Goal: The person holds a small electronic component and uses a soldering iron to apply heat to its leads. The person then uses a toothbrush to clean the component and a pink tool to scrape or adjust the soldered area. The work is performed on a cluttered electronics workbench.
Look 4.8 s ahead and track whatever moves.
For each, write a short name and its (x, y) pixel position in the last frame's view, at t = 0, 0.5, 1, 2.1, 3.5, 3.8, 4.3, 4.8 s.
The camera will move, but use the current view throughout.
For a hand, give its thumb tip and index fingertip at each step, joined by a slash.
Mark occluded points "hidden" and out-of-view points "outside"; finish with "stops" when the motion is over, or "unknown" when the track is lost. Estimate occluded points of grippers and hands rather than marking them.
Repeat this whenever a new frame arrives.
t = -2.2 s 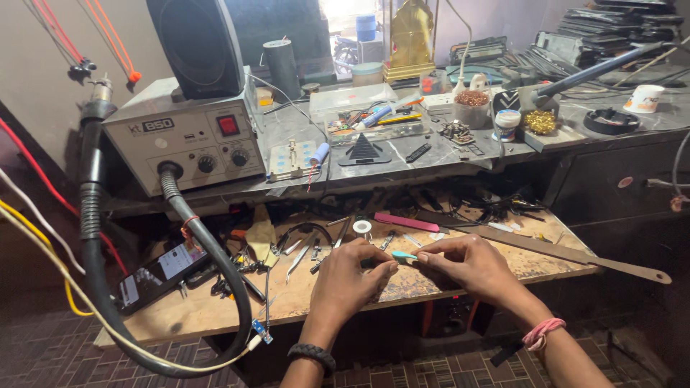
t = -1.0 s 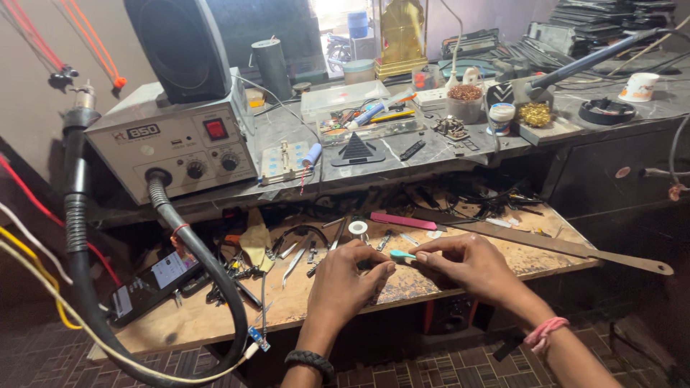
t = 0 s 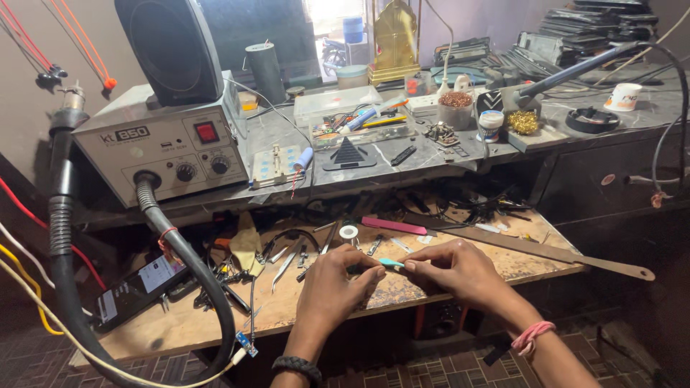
teal and white toothbrush: (412, 267) (412, 269) (407, 273) (450, 245) (474, 260) stops
left hand: (382, 272)/(376, 268) (382, 272)/(375, 270) (379, 271)/(373, 270) (375, 270)/(370, 268) (372, 262)/(356, 267) stops
right hand: (411, 269)/(407, 268) (410, 266)/(401, 267) (410, 265)/(401, 266) (466, 233)/(443, 234) (462, 225)/(465, 214) (438, 236)/(438, 228) (429, 235)/(434, 233) (431, 235)/(415, 222)

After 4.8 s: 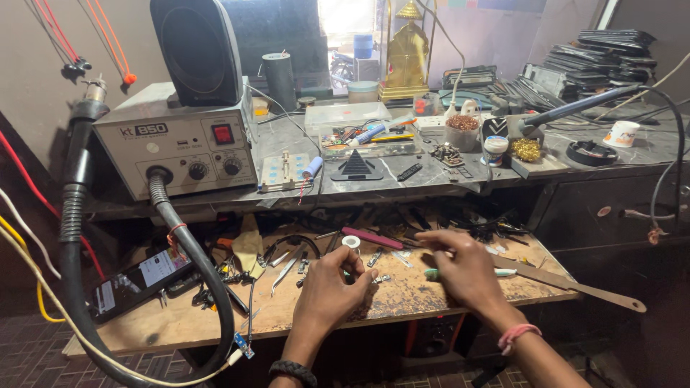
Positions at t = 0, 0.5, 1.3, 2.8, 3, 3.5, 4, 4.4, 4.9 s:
pink utility knife: (372, 237) (372, 237) (370, 236) (469, 246) (453, 247) (453, 261) (450, 267) stops
left hand: (373, 271)/(358, 278) (365, 271)/(357, 261) (326, 251)/(317, 261) (370, 273)/(369, 269) (373, 281)/(374, 272) (376, 282)/(374, 279) (378, 282)/(373, 280) (380, 283)/(373, 273) (380, 282)/(376, 279)
right hand: (433, 251)/(418, 237) (499, 249)/(499, 244) (382, 254)/(389, 238) (455, 262)/(446, 254) (429, 259)/(421, 256) (417, 259)/(412, 255) (410, 267)/(407, 265) (407, 271)/(408, 271) (408, 270)/(409, 271)

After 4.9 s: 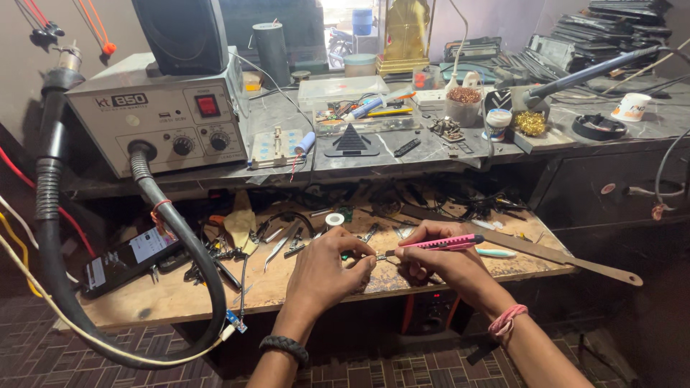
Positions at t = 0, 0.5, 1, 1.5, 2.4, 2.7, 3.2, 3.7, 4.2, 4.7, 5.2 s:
right hand: (402, 249)/(403, 250) (401, 249)/(404, 249) (397, 257)/(400, 255) stops

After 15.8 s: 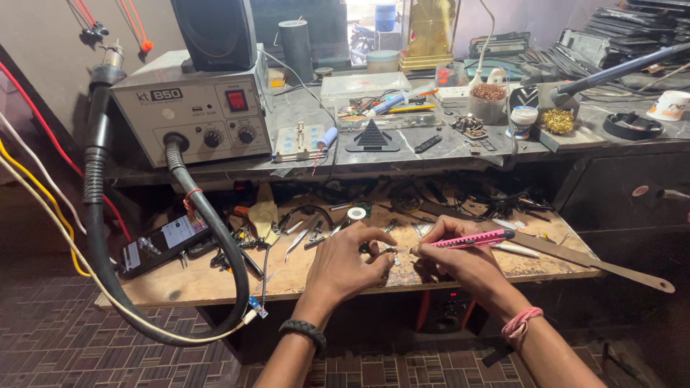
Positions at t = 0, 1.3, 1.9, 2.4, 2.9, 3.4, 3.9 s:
pink utility knife: (471, 239) (465, 243) (459, 244) stops

